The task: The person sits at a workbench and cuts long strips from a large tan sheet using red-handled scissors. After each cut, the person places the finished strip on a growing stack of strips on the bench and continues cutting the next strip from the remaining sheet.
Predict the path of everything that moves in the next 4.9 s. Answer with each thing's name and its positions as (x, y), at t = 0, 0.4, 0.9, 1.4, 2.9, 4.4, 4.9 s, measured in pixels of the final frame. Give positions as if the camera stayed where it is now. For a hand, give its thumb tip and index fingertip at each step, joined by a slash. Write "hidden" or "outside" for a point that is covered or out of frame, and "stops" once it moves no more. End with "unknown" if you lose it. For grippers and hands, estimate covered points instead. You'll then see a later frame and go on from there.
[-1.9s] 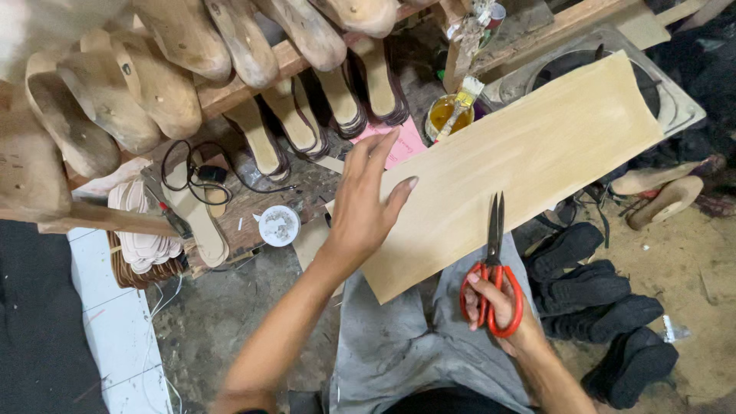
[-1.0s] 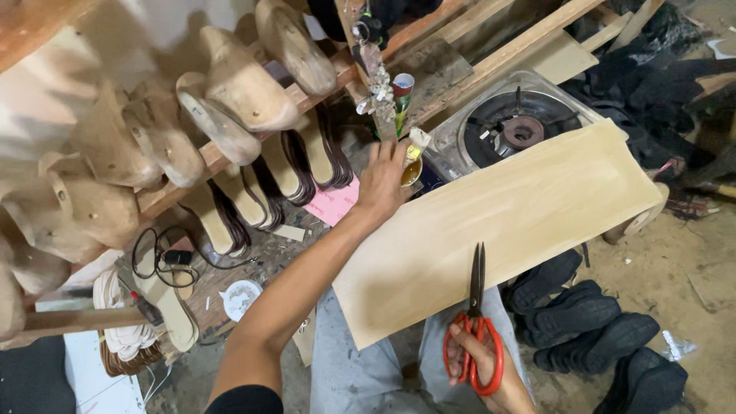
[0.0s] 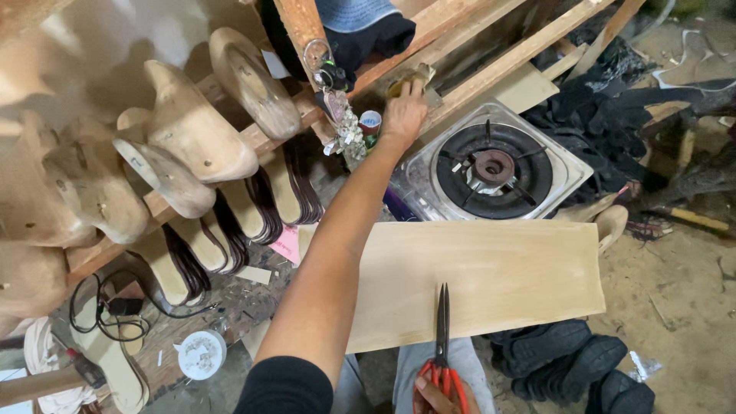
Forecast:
red-handled scissors: (440, 361) (442, 356) (442, 354) (443, 354) (480, 337) outside outside
large tan sheet: (451, 279) (451, 279) (451, 279) (451, 279) (407, 280) (383, 307) (383, 314)
yellow glue cup with brush: (407, 90) (408, 105) stops
left hand: (419, 107)/(420, 100) (423, 134)/(418, 127) (424, 145)/(407, 105) (359, 245)/(351, 199) (270, 413)/(279, 374) (292, 413)/(263, 377) outside/(270, 393)
right hand: (421, 384)/(425, 384) (421, 372)/(423, 374) (421, 371)/(425, 382) (421, 368)/(422, 381) (468, 316)/(471, 311) outside outside

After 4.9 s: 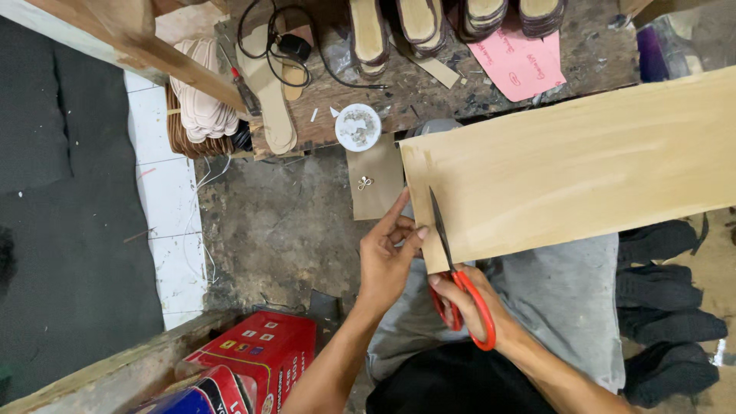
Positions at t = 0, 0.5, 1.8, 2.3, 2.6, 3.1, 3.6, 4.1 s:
red-handled scissors: (453, 274) (470, 281) (504, 237) (508, 231) (510, 230) (520, 233) (539, 322) (598, 293)
large tan sheet: (589, 168) (590, 167) (609, 166) (609, 166) (609, 166) (609, 166) (618, 163) (629, 163)
long tan strip: hidden hidden (390, 159) (344, 120) (354, 94) stops
left hand: (427, 235)/(408, 193) (419, 210)/(409, 200) (383, 152)/(381, 138) (337, 123)/(333, 104) (347, 101)/(350, 85) (333, 122)/(317, 94) (442, 226)/(420, 186) (446, 101)/(455, 68)
right hand: (435, 278)/(440, 294) (462, 300)/(478, 320) (478, 241)/(485, 259) (483, 236)/(488, 254) (484, 236)/(488, 253) (493, 239)/(497, 254) (515, 345)/(525, 333) (557, 304)/(565, 297)

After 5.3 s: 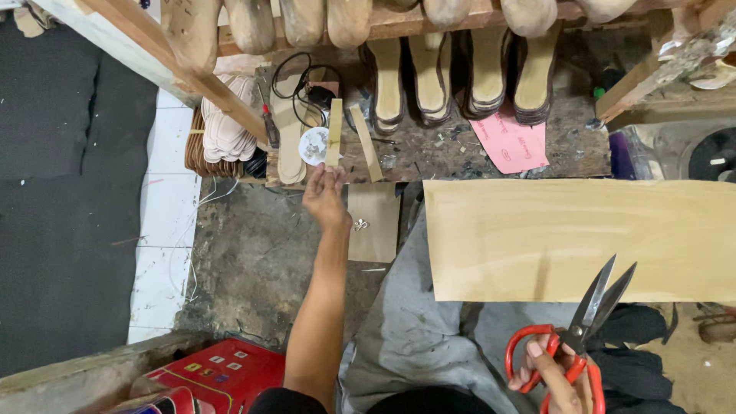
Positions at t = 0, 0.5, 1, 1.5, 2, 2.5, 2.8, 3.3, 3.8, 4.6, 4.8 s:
red-handled scissors: (573, 343) (563, 345) (565, 345) (562, 342) (567, 346) (517, 383) (469, 370) (429, 340) (432, 320) (435, 314) (435, 310)
large tan sheet: (600, 241) (600, 241) (600, 241) (600, 241) (600, 241) (597, 252) (575, 235) (567, 242) (572, 251) stops
short tan strip: (335, 132) (346, 146) stops
small thin metal pin: hidden hidden (351, 159) (344, 158) (447, 131) hidden hidden hidden hidden hidden hidden
left hand: (329, 165)/(325, 159) (351, 178)/(348, 170) (353, 157)/(350, 150) (344, 157)/(343, 159) (438, 138)/(442, 126) (444, 287)/(443, 253) (421, 268)/(412, 227) (414, 278)/(405, 239) (419, 289)/(409, 250) (411, 268)/(403, 261) (415, 275)/(405, 267)
right hand: (533, 347)/(541, 351) (526, 352)/(534, 356) (527, 351)/(536, 354) (524, 347)/(532, 355) (529, 349)/(533, 352) (489, 397)/(497, 388) (454, 384)/(452, 390) (409, 339)/(410, 352) (414, 324)/(417, 344) (423, 313)/(419, 319) (429, 313)/(415, 312)

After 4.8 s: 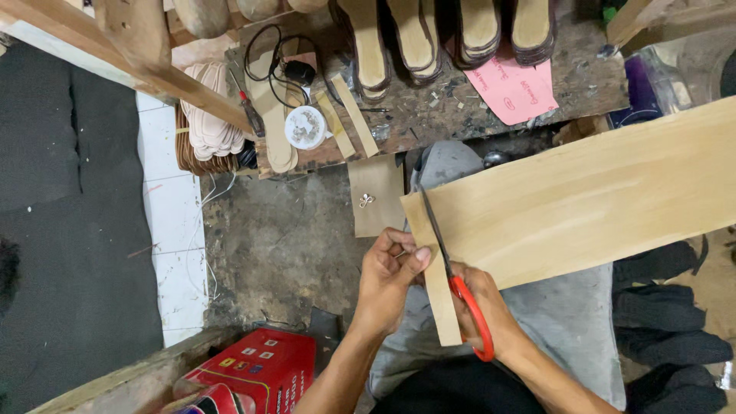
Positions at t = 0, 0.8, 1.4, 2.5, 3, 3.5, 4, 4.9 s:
red-handled scissors: (452, 279) (535, 285) (552, 378) (477, 305) (470, 279) (482, 276) (471, 265) (540, 327)
large tan sheet: (592, 195) (601, 196) (621, 205) (611, 177) (615, 180) (623, 182) (617, 187) (613, 190)
long tan strip: (432, 270) (349, 125) stops
long tan strip: hidden hidden hidden hidden hidden (447, 240) (445, 247) (356, 123)
left hand: (427, 249)/(415, 242) (346, 141)/(334, 120) (482, 280)/(447, 224) (444, 237)/(422, 189) (446, 241)/(426, 200) (439, 226)/(431, 221) (436, 230)/(429, 222) (433, 199)/(411, 170)
right hand: (446, 284)/(432, 284) (506, 290)/(519, 307) (544, 401)/(544, 383) (461, 309)/(473, 336) (456, 289)/(462, 306) (478, 294)/(475, 297) (466, 270)/(463, 277) (517, 342)/(530, 353)

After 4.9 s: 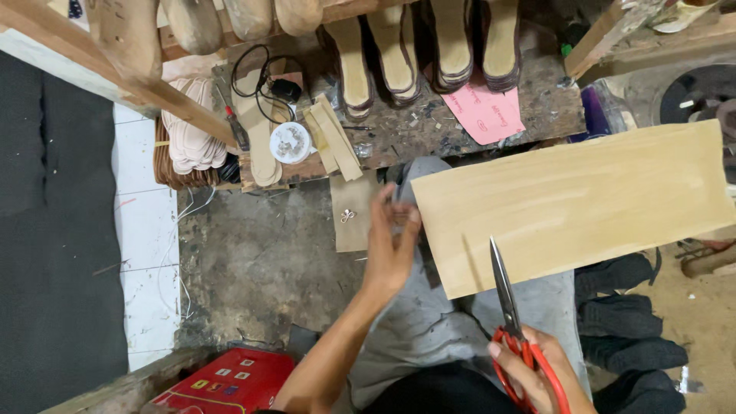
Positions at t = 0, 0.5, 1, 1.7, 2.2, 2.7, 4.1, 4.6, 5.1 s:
red-handled scissors: (515, 336) (488, 350) (466, 320) (464, 304) (470, 295) (447, 277) (518, 372) (465, 321) (457, 315)
long tan strip: hidden hidden hidden hidden (427, 246) (422, 251) (328, 143) stops
left hand: (413, 213)/(392, 185) (439, 262)/(423, 225) (436, 265)/(420, 228) (438, 272)/(423, 237) (424, 243)/(403, 207) (421, 245)/(401, 209) (450, 275)/(424, 243) (438, 255)/(418, 220) (433, 255)/(413, 223)
right hand: (494, 351)/(506, 362) (476, 370)/(481, 362) (451, 330)/(455, 347) (448, 314)/(454, 330) (465, 314)/(472, 324) (444, 283)/(447, 302) (502, 386)/(502, 384) (444, 333)/(446, 334) (442, 317)/(452, 339)

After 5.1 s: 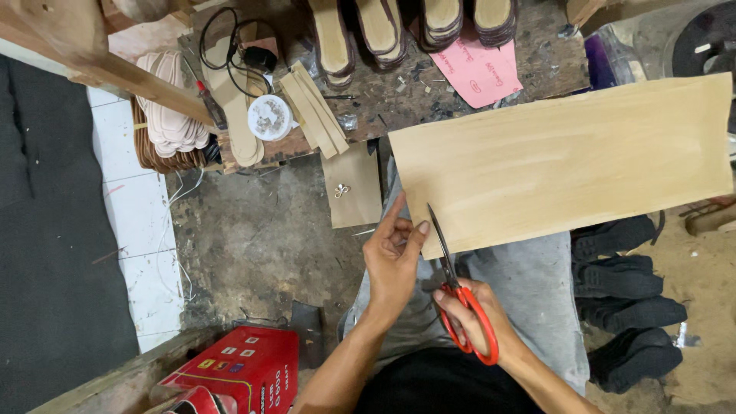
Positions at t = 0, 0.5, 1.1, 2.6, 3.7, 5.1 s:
red-handled scissors: (454, 287) (450, 272) (438, 256) (500, 272) (451, 280) (445, 245)
large tan sheet: (566, 163) (565, 171) (571, 159) (552, 158) (567, 161) (583, 162)
long tan strip: hidden (419, 208) (410, 236) (306, 112) stops
left hand: (427, 230)/(405, 197) (421, 210)/(394, 177) (404, 216)/(389, 198) (415, 252)/(383, 219) (421, 223)/(406, 189) (414, 218)/(402, 196)
right hand: (439, 291)/(449, 312) (432, 276)/(440, 289) (433, 261)/(432, 272) (478, 280)/(485, 291) (436, 293)/(440, 301) (445, 257)/(443, 270)

